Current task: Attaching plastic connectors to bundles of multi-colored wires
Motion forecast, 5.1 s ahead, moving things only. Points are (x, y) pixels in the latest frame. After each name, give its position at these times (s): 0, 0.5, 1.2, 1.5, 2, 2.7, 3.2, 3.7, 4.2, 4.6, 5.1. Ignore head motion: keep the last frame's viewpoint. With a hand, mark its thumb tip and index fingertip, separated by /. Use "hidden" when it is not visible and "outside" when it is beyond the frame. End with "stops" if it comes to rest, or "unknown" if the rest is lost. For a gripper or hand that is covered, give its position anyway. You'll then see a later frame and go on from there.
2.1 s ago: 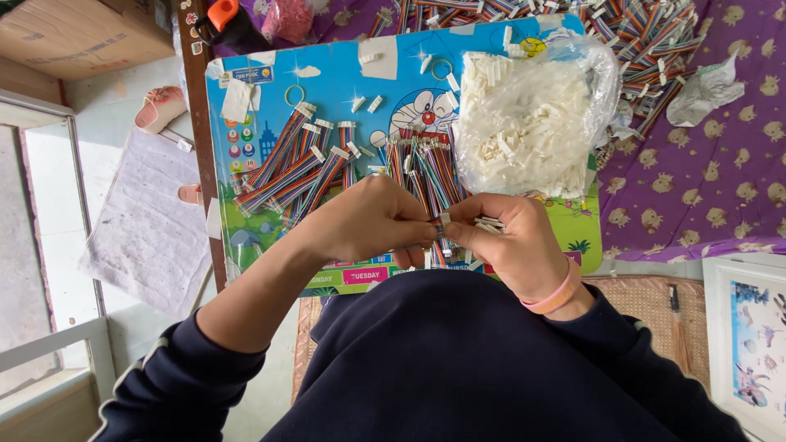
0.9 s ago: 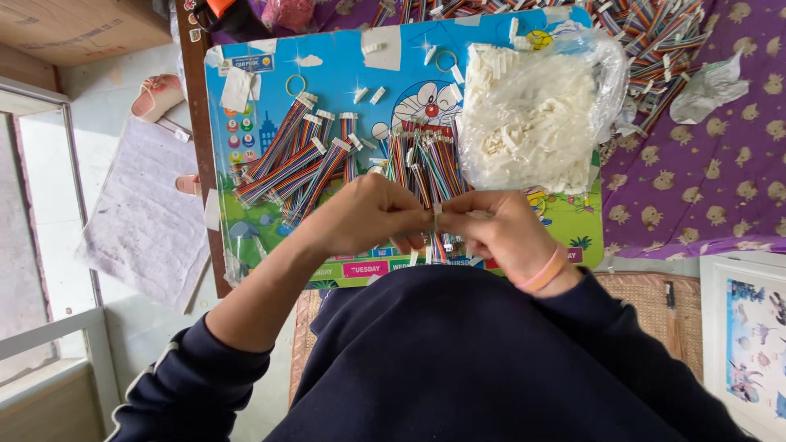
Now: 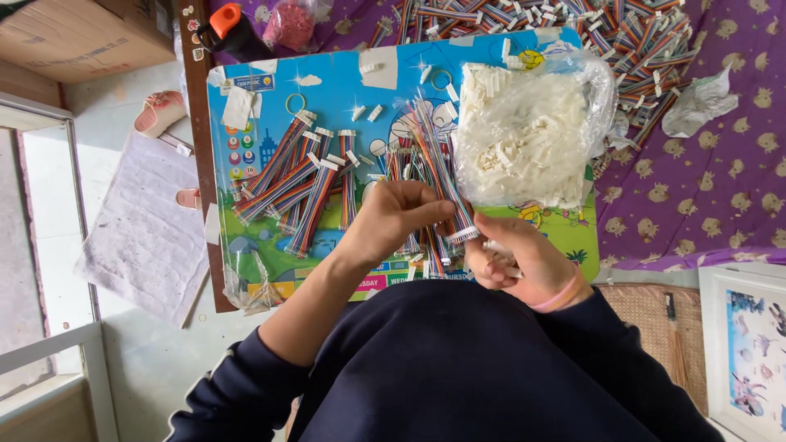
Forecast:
multi-colored ribbon wire bundle: (443, 174) (415, 184) (411, 235) (410, 240) (395, 230) (398, 260) (396, 279) (372, 273) (368, 271) (371, 270) (376, 273)
handful of small white plastic connectors: (501, 258) (499, 250) (496, 238) (495, 233) (494, 227) (490, 252) (496, 263) (491, 236) stops
left hand: (450, 207)/(442, 224) (418, 141)/(424, 160) (455, 188)/(456, 203) (457, 199)/(459, 213) (431, 193)/(440, 206) (440, 238)/(446, 249) (451, 265)/(454, 270) (433, 268)/(435, 272) (433, 266)/(436, 269) (435, 266)/(436, 269) (435, 258)/(434, 269)
right hand: (471, 220)/(467, 251) (439, 250)/(458, 282) (476, 175)/(461, 195) (463, 178)/(452, 189) (474, 202)/(442, 176) (451, 226)/(438, 215) (458, 227)/(442, 233) (459, 250)/(445, 237) (459, 253)/(446, 237) (452, 253)/(443, 242) (449, 242)/(443, 233)

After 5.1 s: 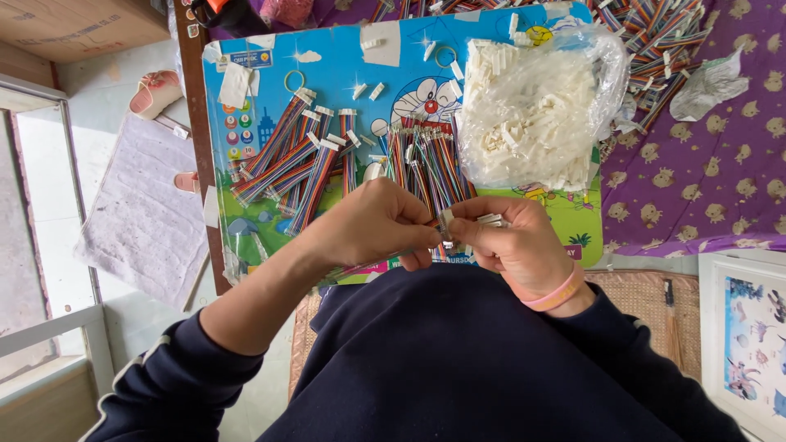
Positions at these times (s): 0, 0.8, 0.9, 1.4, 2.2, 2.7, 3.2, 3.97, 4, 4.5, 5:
multi-colored ribbon wire bundle: (378, 255) (426, 229) (428, 223) (423, 214) (274, 163) stops
multi-colored ribbon wire bundle: hidden hidden hidden hidden (446, 168) (433, 145) (422, 134) (416, 172) (416, 178) (413, 242) (415, 238)
handful of small white plastic connectors: (490, 220) (481, 230) (481, 223) (480, 213) hidden hidden hidden (488, 235) (499, 225) (500, 229) (501, 232)
left hand: (438, 241)/(438, 252) (430, 240)/(430, 258) (433, 233)/(433, 253) (426, 218)/(420, 228) (453, 206)/(471, 197) (467, 198)/(460, 222) (451, 192)/(454, 201) (416, 102)/(431, 109) (425, 111)/(437, 120) (465, 199)/(468, 217) (463, 197)/(465, 211)
right hand: (453, 225)/(446, 216) (441, 235)/(437, 230) (444, 229)/(441, 221) (443, 215)/(441, 209) (464, 216)/(460, 226) (456, 220)/(461, 235) (460, 216)/(461, 235) (447, 234)/(451, 259) (453, 227)/(450, 251) (472, 172)/(465, 183) (471, 173)/(466, 193)

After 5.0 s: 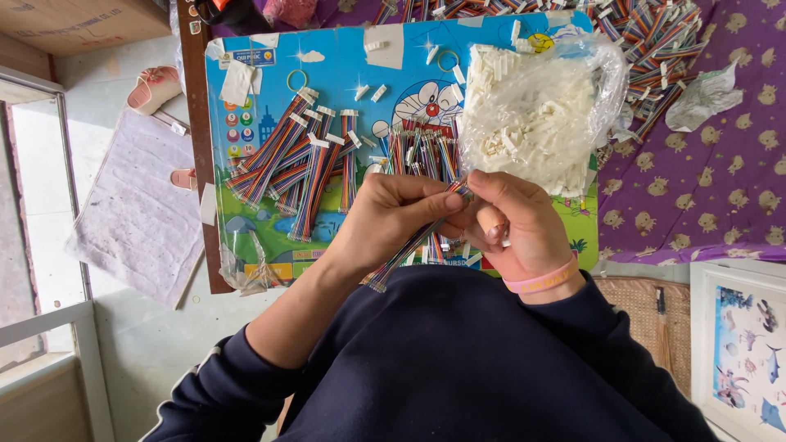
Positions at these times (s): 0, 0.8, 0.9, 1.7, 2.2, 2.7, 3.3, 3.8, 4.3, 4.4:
multi-colored ribbon wire bundle: (415, 239) (405, 253) (403, 253) (384, 250) (379, 248) (411, 245) (440, 221) (428, 207) (324, 176) (320, 167)
handful of small white plastic connectors: (501, 236) hidden hidden hidden (504, 218) (501, 221) (488, 222) (483, 210) hidden hidden
left hand: (465, 200)/(466, 213) (457, 237)/(457, 246) (454, 239)/(456, 245) (448, 244)/(447, 250) (450, 239)/(446, 244) (439, 230)/(440, 255) (440, 226)/(433, 249) (435, 212)/(421, 236) (344, 160)/(349, 160) (341, 165)/(336, 138)
right hand: (473, 177)/(466, 197) (453, 198)/(445, 206) (457, 207)/(447, 213) (472, 231)/(457, 214) (467, 226)/(456, 211) (459, 225)/(453, 217) (449, 232)/(447, 224) (447, 210)/(442, 201) (482, 187)/(482, 201) (466, 202)/(477, 211)

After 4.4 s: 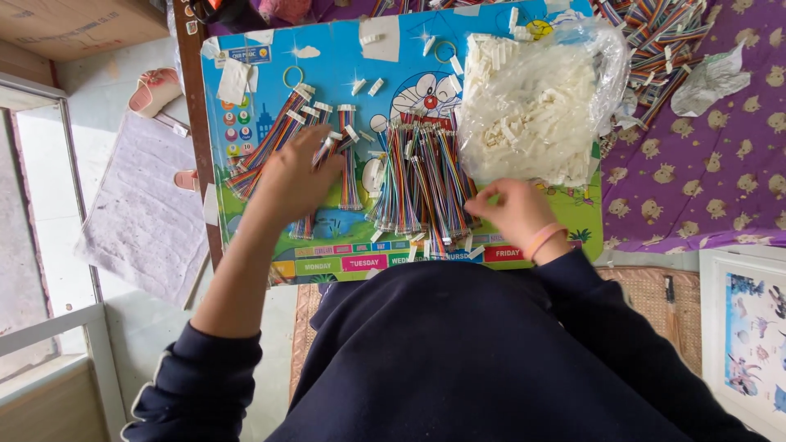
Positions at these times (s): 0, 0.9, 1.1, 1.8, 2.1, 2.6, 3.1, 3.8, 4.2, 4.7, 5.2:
multi-colored ribbon wire bundle: (317, 160) (304, 182) stops
multi-colored ribbon wire bundle: hidden (447, 191) (453, 172) (465, 179) (479, 187) (466, 140) (432, 177) (428, 230) (422, 236) (406, 227) (403, 241)
handful of small white plastic connectors: hidden hidden hidden (503, 242) hidden hidden hidden (507, 220) (503, 217) stops
left hand: (340, 158)/(334, 131) (426, 214)/(434, 225) (446, 190)/(467, 194) (471, 196)/(474, 214) (424, 160)/(439, 173) (475, 201)/(495, 218) (418, 102)/(433, 106) (484, 187)/(486, 204) (475, 197)/(473, 210) (447, 195)/(452, 206) (449, 221)/(454, 228)
right hand: (468, 192)/(479, 201) (458, 200)/(482, 232) (471, 186)/(460, 225) (473, 218)/(477, 243) (503, 248)/(503, 266) (470, 223)/(483, 239) (454, 252)/(458, 264) (480, 159)/(466, 184) (467, 162)/(465, 198) (477, 183)/(458, 167) (464, 213)/(451, 199)

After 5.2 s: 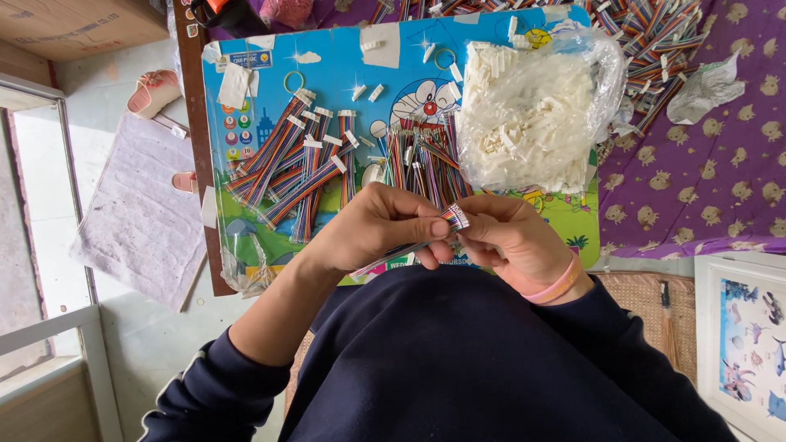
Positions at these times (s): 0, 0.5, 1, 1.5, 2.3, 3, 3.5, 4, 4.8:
multi-colored ribbon wire bundle: (402, 250) (390, 256) (380, 258) (379, 254) (433, 228) (420, 214) (286, 193) (283, 206) (283, 206)
left hand: (447, 232)/(451, 238) (443, 247)/(445, 254) (440, 251)/(444, 256) (441, 248)/(442, 253) (427, 240)/(428, 261) (429, 218)/(419, 230) (349, 174)/(340, 149) (422, 210)/(424, 209) (442, 251)/(432, 245)
right hand: (461, 222)/(448, 208) (459, 237)/(447, 219) (469, 242)/(455, 222) (466, 238)/(453, 218) (443, 233)/(440, 225) (440, 220)/(436, 209) (442, 176)/(444, 160) (481, 197)/(480, 188) (441, 261)/(451, 264)

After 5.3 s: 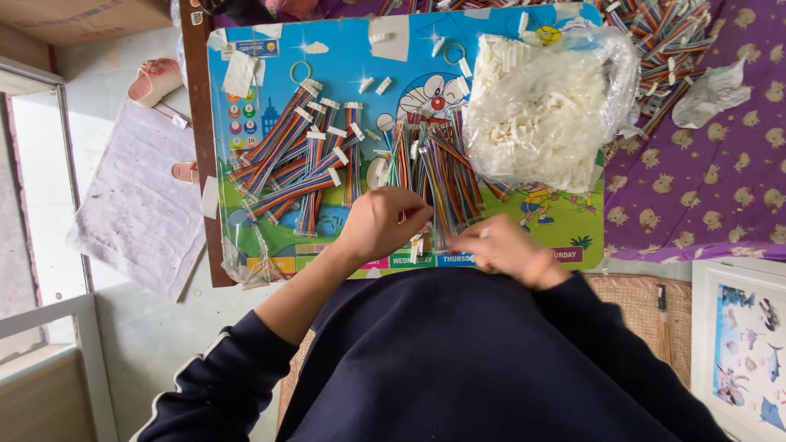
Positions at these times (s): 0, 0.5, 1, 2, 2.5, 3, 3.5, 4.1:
multi-colored ribbon wire bundle: (441, 196) (437, 154) (455, 143) (439, 232) (436, 236) (431, 218) (406, 238) (411, 256)
handful of small white plastic connectors: hidden (512, 233) (511, 218) (530, 227) (531, 222) (522, 224) (509, 223) hidden
left hand: (426, 210)/(425, 218) (456, 203)/(443, 226) (478, 199)/(484, 225) (480, 194)/(473, 211) (486, 209)/(485, 217) (476, 188)/(477, 207) (454, 214)/(459, 228) (471, 247)/(474, 251)
right hand: (450, 237)/(452, 254) (481, 219)/(471, 239) (465, 227)/(472, 235) (501, 176)/(471, 183) (490, 171)/(476, 192) (496, 155)/(490, 194) (484, 195)/(471, 174) (459, 201)/(445, 217)

